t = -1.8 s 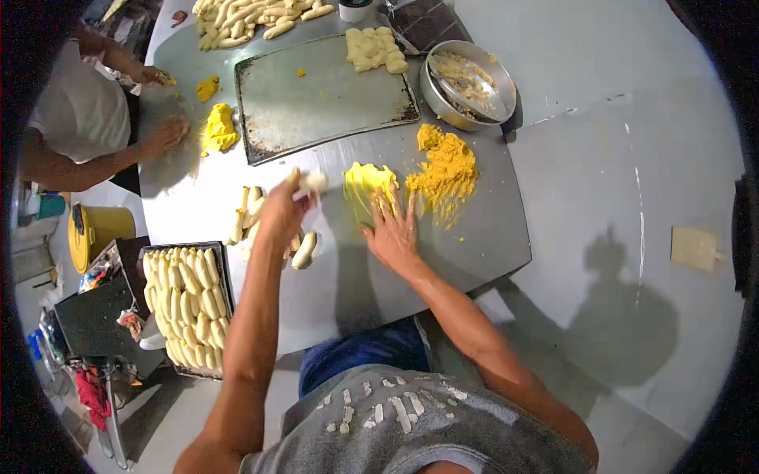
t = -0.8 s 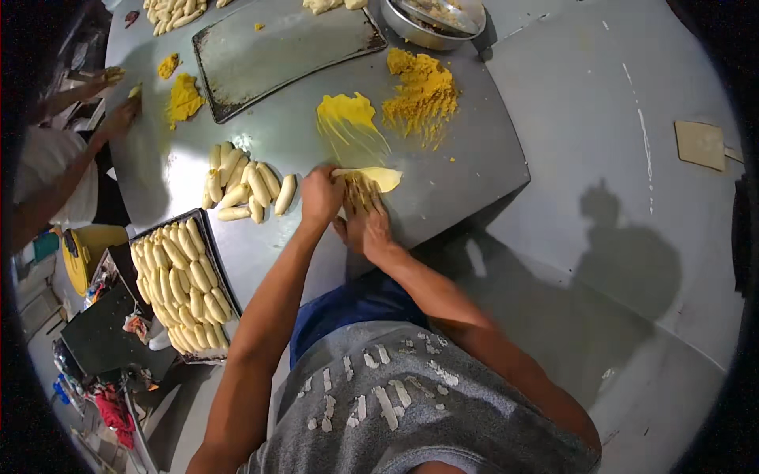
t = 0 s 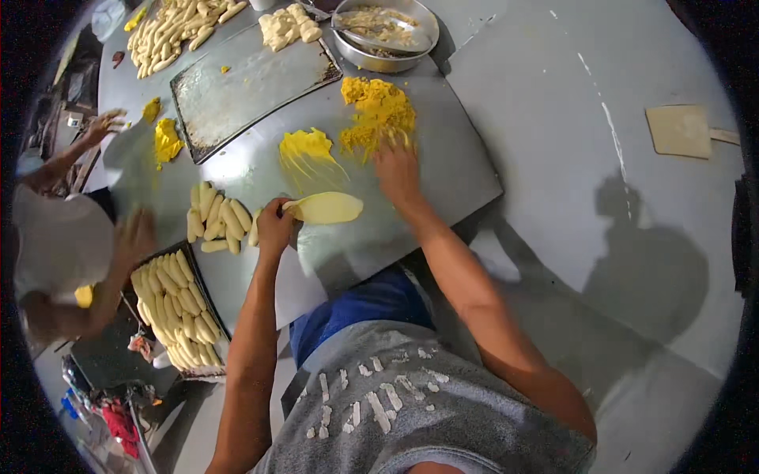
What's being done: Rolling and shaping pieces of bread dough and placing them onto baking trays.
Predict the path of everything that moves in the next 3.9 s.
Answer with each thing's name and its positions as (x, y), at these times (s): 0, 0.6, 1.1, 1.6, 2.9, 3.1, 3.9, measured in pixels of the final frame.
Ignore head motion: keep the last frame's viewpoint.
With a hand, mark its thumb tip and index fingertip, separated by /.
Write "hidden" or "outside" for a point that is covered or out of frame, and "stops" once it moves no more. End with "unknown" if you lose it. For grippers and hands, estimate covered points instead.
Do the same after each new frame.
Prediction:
pale dough piece: (326, 209) (323, 208) (324, 204) (345, 206) (297, 205) hidden hidden
left hand: (290, 208)/(290, 202) (295, 214)/(294, 207) (304, 205)/(288, 194) (337, 210)/(312, 195) (311, 214)/(287, 210) (269, 138)/(251, 126) (262, 174)/(275, 175)
right hand: (376, 151)/(383, 133) (344, 217)/(339, 201) (332, 217)/(334, 205) (408, 147)/(396, 132) (408, 155)/(406, 139) (398, 169)/(400, 153) (320, 207)/(325, 179)

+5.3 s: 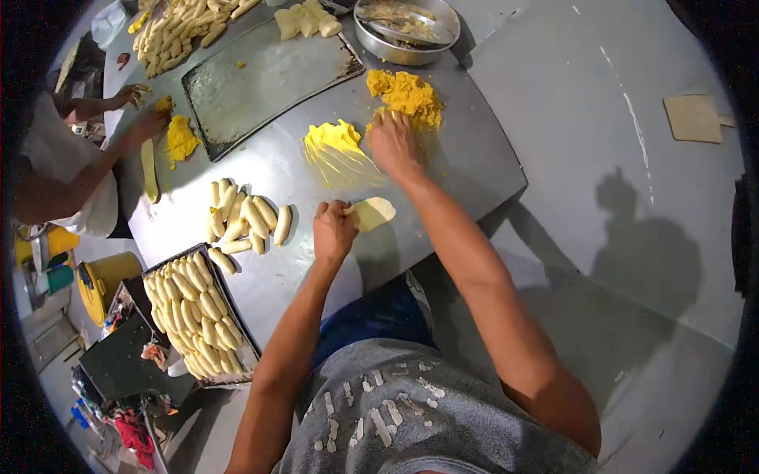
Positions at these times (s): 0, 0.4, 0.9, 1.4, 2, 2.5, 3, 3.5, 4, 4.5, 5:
pale dough piece: (371, 213) (355, 214) (361, 210) (365, 210) (361, 207) (358, 201) (411, 193) hidden hidden hidden hidden
pale dough piece: hidden hidden hidden hidden hidden hidden hidden hidden (302, 23) (317, 203) (366, 202)
left hand: (354, 215)/(346, 206) (334, 215)/(334, 207) (330, 208)/(326, 201) (363, 202)/(329, 196) (367, 205)/(335, 198) (360, 195)/(322, 195) (419, 203)/(398, 196) (287, 109)/(271, 103) (301, 17)/(304, 19) (314, 203)/(316, 194) (354, 202)/(354, 199)
right hand: (376, 130)/(379, 116) (372, 197)/(369, 184) (364, 238)/(367, 226) (408, 199)/(407, 188) (434, 197)/(431, 189) (433, 191)/(430, 185) (431, 159)/(426, 156) (420, 168)/(418, 165) (364, 192)/(368, 174) (347, 199)/(346, 172) (365, 222)/(378, 197)

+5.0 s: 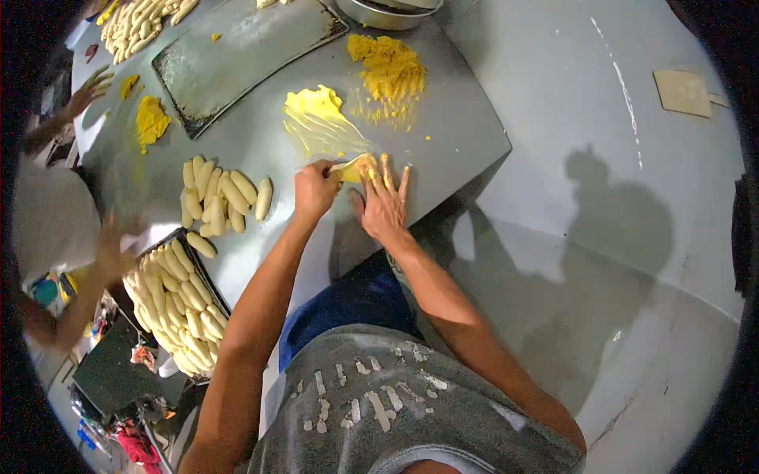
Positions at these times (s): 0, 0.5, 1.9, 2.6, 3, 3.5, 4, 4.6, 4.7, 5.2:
pale dough piece: (352, 169) (347, 166) (341, 174) (343, 165) (348, 169) (347, 160) (345, 152) (365, 145) (396, 135) hidden
left hand: (340, 170)/(339, 167) (328, 164)/(327, 162) (310, 176)/(310, 172) (326, 161)/(308, 152) (343, 168)/(315, 156) (365, 168)/(352, 153) (355, 156)/(328, 150) (390, 154)/(362, 146) (413, 151)/(389, 137) (272, 92)/(248, 90)
right hand: (352, 191)/(364, 164) (344, 187)/(358, 151) (398, 121)/(396, 108) (353, 172)/(360, 152) (391, 155)/(387, 136) (404, 141)/(401, 127) (406, 146)/(403, 136) (412, 120)/(411, 113) (424, 110)/(421, 104) (438, 131)/(437, 126)

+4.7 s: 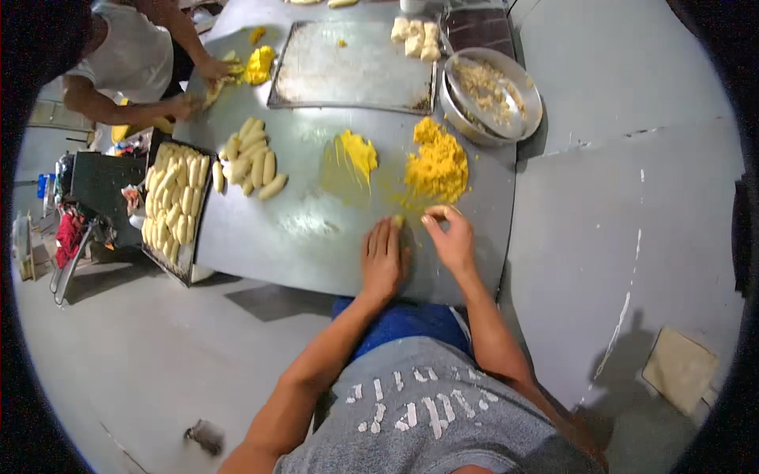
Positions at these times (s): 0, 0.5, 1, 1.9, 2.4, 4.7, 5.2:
pale dough piece: hidden hidden (406, 21) (317, 213) (341, 229) (338, 227) (349, 231)
left hand: (400, 244)/(387, 219) (327, 120)/(313, 105) (415, 26)/(414, 26) (312, 211)/(321, 209) (323, 214)/(328, 207) (332, 222)/(316, 199) (349, 233)/(335, 209)
right hand: (424, 218)/(428, 211) (428, 243)/(433, 239) (381, 248)/(387, 245) (332, 217)/(359, 205) (310, 234)/(339, 224) (366, 245)/(370, 224) (393, 241)/(399, 218)

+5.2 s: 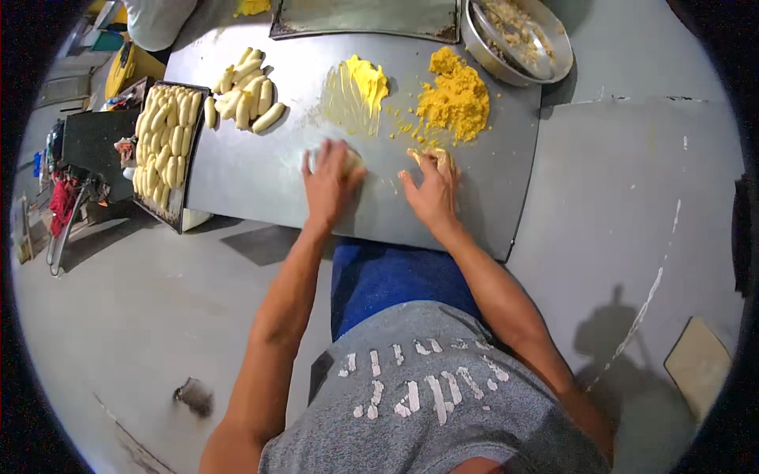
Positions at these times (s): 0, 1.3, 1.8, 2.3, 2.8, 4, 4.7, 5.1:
pale dough piece: (352, 164) (391, 179) hidden hidden hidden hidden hidden hidden
pale dough piece: hidden hidden hidden outside (318, 93) (335, 151) (330, 157) (331, 148)
left hand: (352, 165)/(338, 139) (400, 196)/(384, 168) (329, 26)/(314, 10) outside (312, 77)/(317, 86) (313, 130)/(314, 129) (307, 135)/(309, 130) (308, 125)/(315, 126)
right hand: (402, 175)/(410, 151) (435, 158)/(443, 144) (406, 172)/(416, 160) (378, 196)/(392, 188) (343, 116)/(377, 92) (358, 173)/(391, 165) (411, 149)/(414, 138) (315, 179)/(325, 156)

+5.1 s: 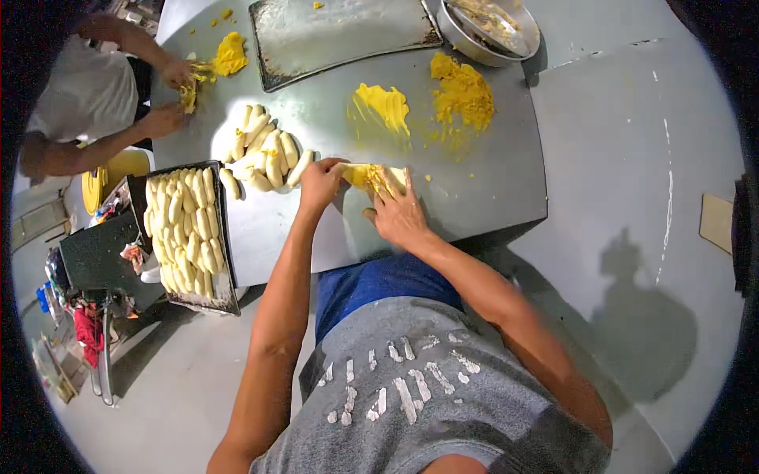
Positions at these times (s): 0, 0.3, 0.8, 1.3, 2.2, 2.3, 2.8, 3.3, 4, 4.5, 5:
pale dough piece: (370, 178) (359, 176) (394, 180) (386, 176) (344, 169) hidden hidden hidden hidden hidden hidden
pale dough piece: hidden hidden hidden hidden hidden hidden outside (357, 125) (396, 189) stops
left hand: (340, 165)/(344, 163) (343, 165)/(330, 157) (383, 183)/(364, 161) (383, 172)/(360, 152) (362, 173)/(341, 164) (341, 130)/(319, 120) outside (352, 117)/(359, 113) (382, 183)/(386, 170) (374, 168)/(375, 157) (361, 164)/(359, 156)
right hand: (369, 211)/(369, 187) (369, 183)/(373, 172) (443, 172)/(444, 154) (437, 184)/(428, 177) (472, 148)/(474, 125) (476, 155)/(480, 134) (475, 172)/(482, 157) (392, 180)/(403, 153) (385, 205)/(412, 185) (358, 199)/(377, 173) (428, 194)/(455, 179)

